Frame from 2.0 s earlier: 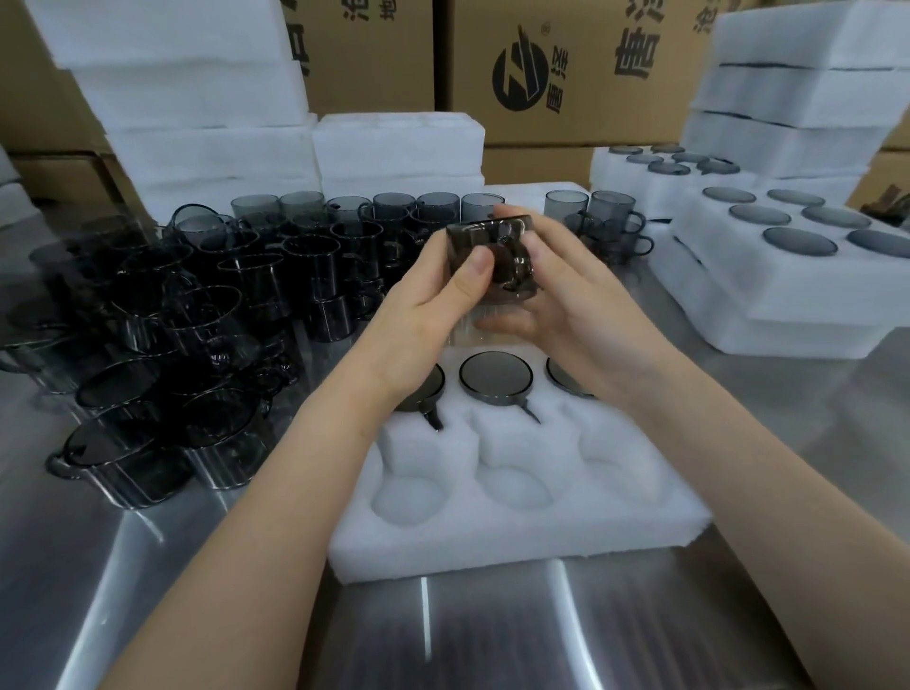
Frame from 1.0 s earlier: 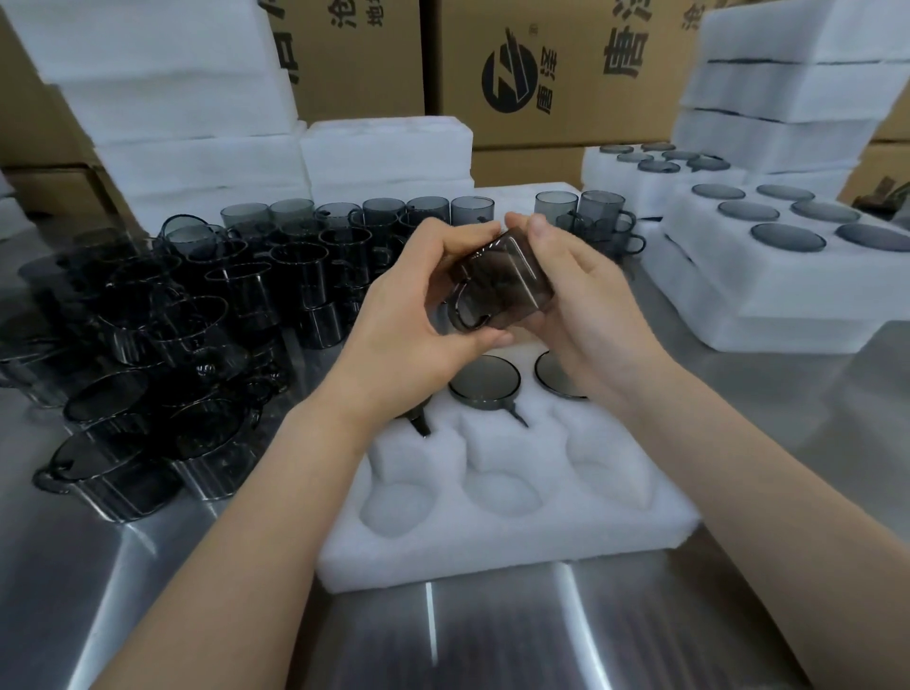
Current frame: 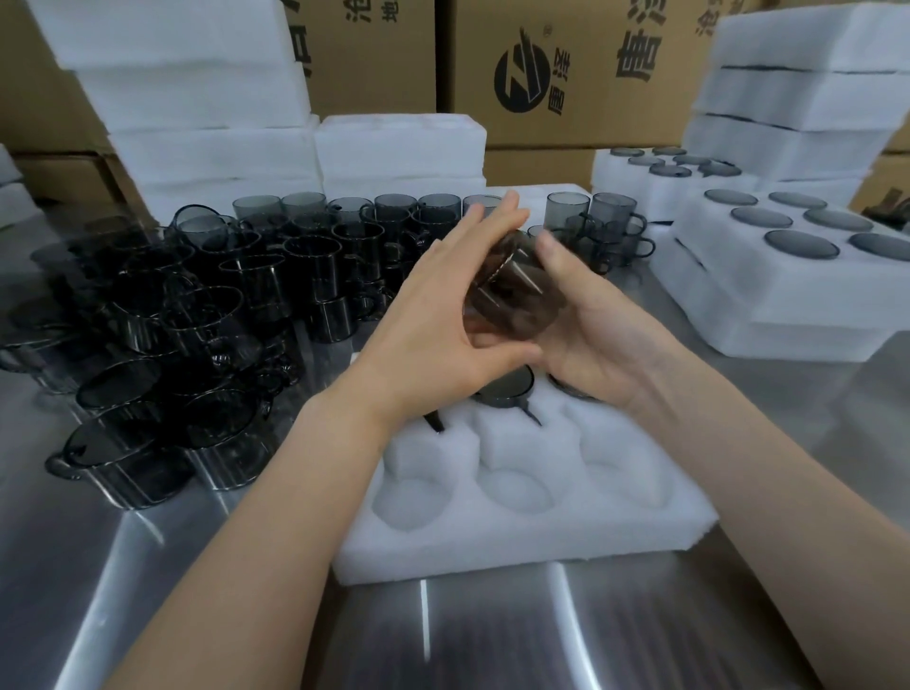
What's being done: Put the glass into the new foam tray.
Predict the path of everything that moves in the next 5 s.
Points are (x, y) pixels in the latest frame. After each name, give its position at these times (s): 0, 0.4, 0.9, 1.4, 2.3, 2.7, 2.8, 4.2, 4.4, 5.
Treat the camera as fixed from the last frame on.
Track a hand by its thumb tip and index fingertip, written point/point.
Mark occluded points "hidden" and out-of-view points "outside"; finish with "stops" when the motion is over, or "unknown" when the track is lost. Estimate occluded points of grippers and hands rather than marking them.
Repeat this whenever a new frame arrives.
smoky gray glass mug: (513, 286) (512, 294) (525, 295) (505, 273) (514, 285) (520, 276) (519, 272) (397, 466) (391, 469) (396, 474)
left hand: (539, 349)/(530, 203) (542, 337)/(517, 213) (533, 355)/(539, 214) (523, 324)/(507, 217) (504, 347)/(516, 242) (510, 345)/(511, 244) (512, 342)/(507, 239) (409, 272)/(419, 295) (420, 291)/(428, 311) (425, 302)/(432, 325)
right hand: (527, 239)/(467, 242) (523, 244)/(489, 248) (537, 235)/(529, 242) (570, 219)/(520, 230) (547, 278)/(517, 240) (556, 237)/(521, 228) (556, 226)/(513, 229) (342, 377)/(400, 387) (331, 374)/(389, 389) (332, 471)/(408, 480)

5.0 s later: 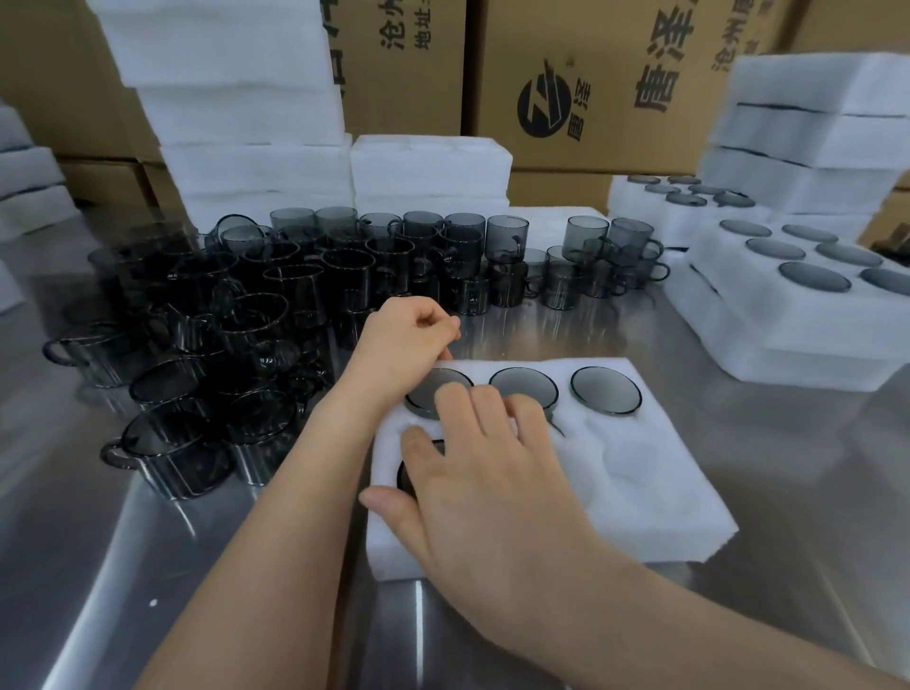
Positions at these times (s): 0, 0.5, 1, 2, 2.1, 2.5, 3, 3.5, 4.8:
smoky gray glass mug: (390, 265) (390, 265) (413, 265) (451, 241) (467, 246) (493, 289) (504, 299) (494, 295) (494, 285)
left hand: (454, 316)/(460, 338) (449, 322)/(445, 346) (439, 313)/(442, 323) (500, 298)/(432, 213) (515, 310)/(455, 224) (513, 332)/(504, 256) (515, 349)/(503, 275) (511, 343)/(499, 282) (508, 323)/(488, 251)
right hand: (378, 470)/(439, 483) (419, 275)/(394, 237) (419, 254)/(413, 256) (449, 241)/(453, 242) (460, 262)/(469, 246) (474, 314)/(485, 261) (508, 254)/(513, 284) (488, 324)/(497, 284) (526, 268)/(494, 252)

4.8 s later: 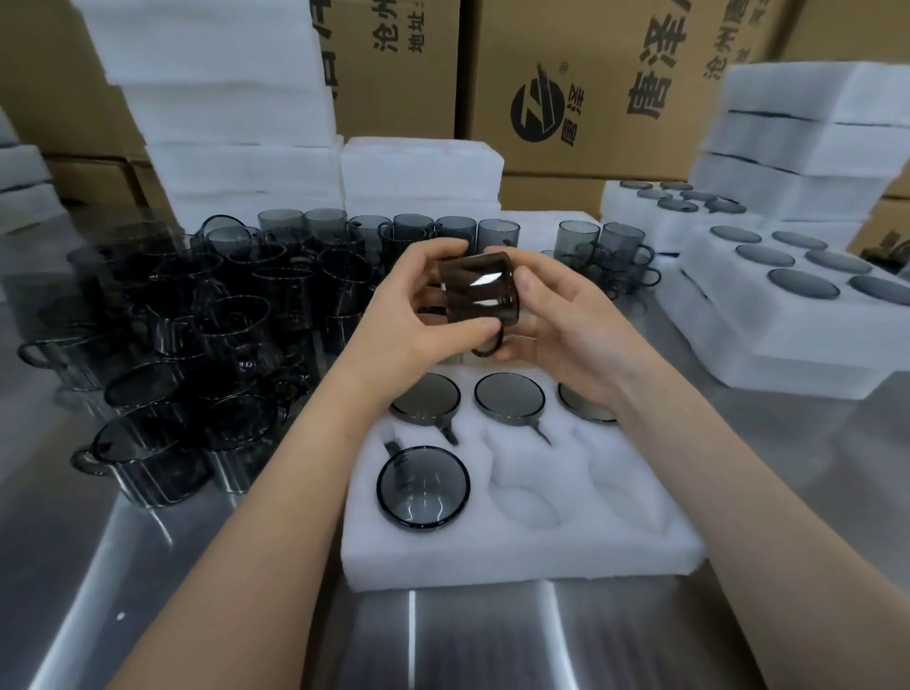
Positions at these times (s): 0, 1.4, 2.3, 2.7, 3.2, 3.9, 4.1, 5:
smoky gray glass mug: (478, 290) (485, 287) (469, 283) (490, 294) (499, 292) (502, 293) (507, 297) (509, 286)
left hand: (493, 329)/(474, 255) (503, 328)/(481, 280) (473, 256)/(487, 300) (499, 300)/(500, 286) (493, 294)/(486, 251) (519, 342)/(510, 256) (509, 349)/(504, 263) (498, 349)/(496, 254)
right hand: (511, 273)/(481, 256) (527, 248)/(522, 261) (516, 272)/(496, 272) (532, 237)/(530, 314) (523, 256)/(486, 245) (523, 253)/(499, 240) (540, 248)/(506, 246) (525, 246)/(474, 258)

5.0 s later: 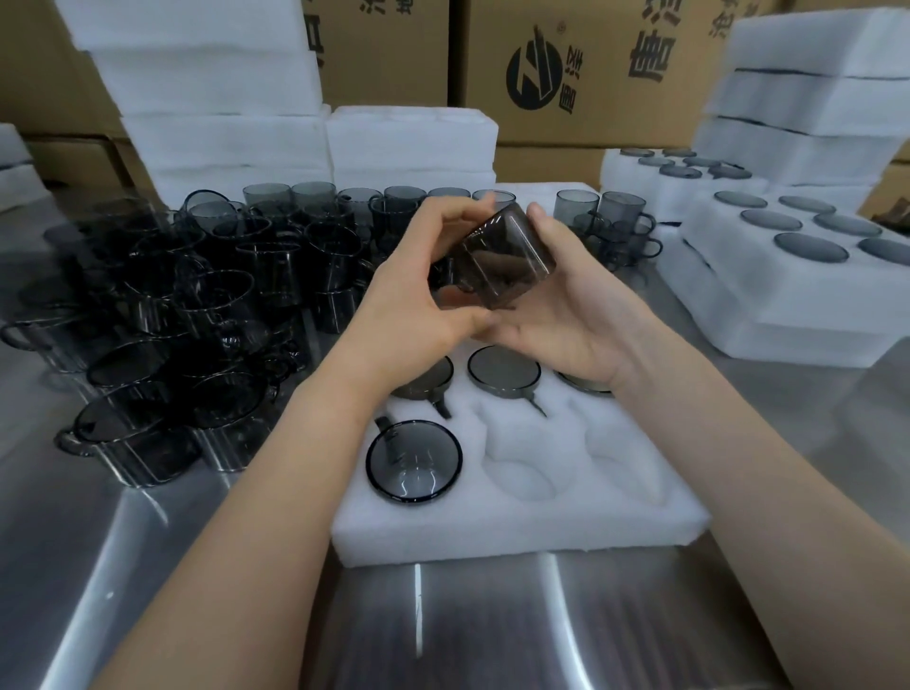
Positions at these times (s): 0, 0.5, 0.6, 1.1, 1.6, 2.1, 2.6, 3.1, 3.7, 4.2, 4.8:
smoky gray glass mug: (503, 256) (497, 262) (499, 261) (503, 263) (484, 260) (533, 299) (513, 443) (520, 451) (526, 457) stops
smoky gray glass mug: (438, 219) (438, 219) (438, 219) (438, 219) (438, 219) (438, 219) (438, 219) (438, 219) (443, 230) (471, 202) (453, 261)
left hand: (491, 320)/(487, 219) (517, 302)/(497, 203) (513, 308)/(501, 203) (510, 317)/(494, 189) (466, 257)/(457, 206) (418, 239)/(429, 242) (429, 249)/(451, 268) (440, 271)/(460, 291) (459, 303)/(461, 330) (453, 292)/(445, 253) (489, 297)/(470, 230)
right hand: (517, 210)/(464, 225) (509, 231)/(480, 227) (517, 224)/(487, 218) (531, 215)/(497, 219) (509, 226)/(479, 247) (527, 246)/(518, 243) (460, 400)/(486, 409) (443, 438)/(452, 393) (468, 236)/(446, 211) (491, 212)/(486, 214) (456, 288)/(467, 216)

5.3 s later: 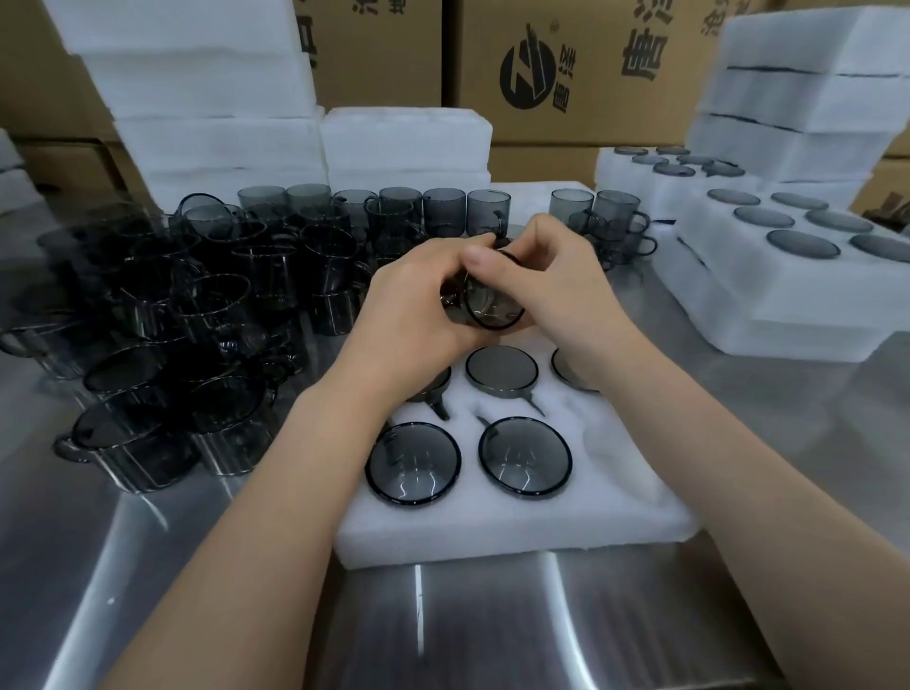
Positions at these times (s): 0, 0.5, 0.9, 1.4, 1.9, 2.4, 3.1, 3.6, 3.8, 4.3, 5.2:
smoky gray glass mug: (483, 292) (458, 260) (483, 290) (464, 254) (469, 255) (493, 270) (495, 280) (453, 247) (449, 238) (442, 257) (470, 264)
left hand: (508, 330)/(497, 239) (499, 301)/(472, 225) (512, 335)/(495, 236) (512, 290)/(461, 209) (499, 303)/(468, 212) (511, 316)/(500, 237) (513, 327)/(502, 241) (485, 262)/(467, 230) (483, 267)/(458, 223) (419, 203)/(465, 249) (453, 214)/(484, 250)
right hand: (460, 253)/(511, 269) (492, 264)/(469, 237) (454, 282)/(504, 272) (527, 214)/(476, 225) (479, 276)/(496, 237) (513, 220)/(536, 254) (522, 213)/(543, 261) (516, 218)/(485, 236) (483, 244)/(483, 284) (485, 258)/(460, 256) (485, 235)/(456, 226)

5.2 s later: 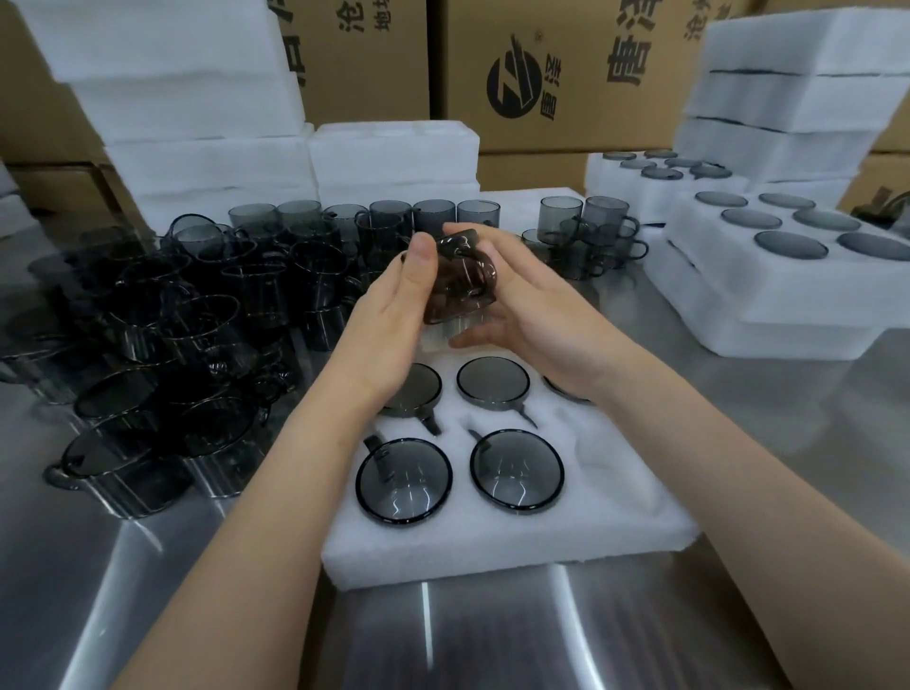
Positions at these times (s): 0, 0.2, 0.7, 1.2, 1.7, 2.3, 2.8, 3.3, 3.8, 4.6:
smoky gray glass mug: (455, 279) (461, 278) (481, 268) (481, 283) (482, 270) (486, 282) (478, 291) (462, 280) (461, 289) (484, 288)
left hand: (435, 230)/(471, 263) (443, 240)/(442, 231) (497, 323)/(477, 236) (508, 333)/(473, 259) (472, 318)/(460, 239) (502, 344)/(489, 223) (510, 335)/(476, 211) (499, 314)/(468, 219) (473, 296)/(467, 243) (400, 238)/(440, 240)
right hand: (471, 249)/(443, 240) (474, 250)/(463, 243) (520, 226)/(489, 228) (501, 231)/(457, 266) (502, 221)/(433, 254) (505, 224)/(463, 248) (493, 248)/(472, 264) (501, 232)/(460, 219) (484, 275)/(473, 212) (488, 254)/(477, 240)

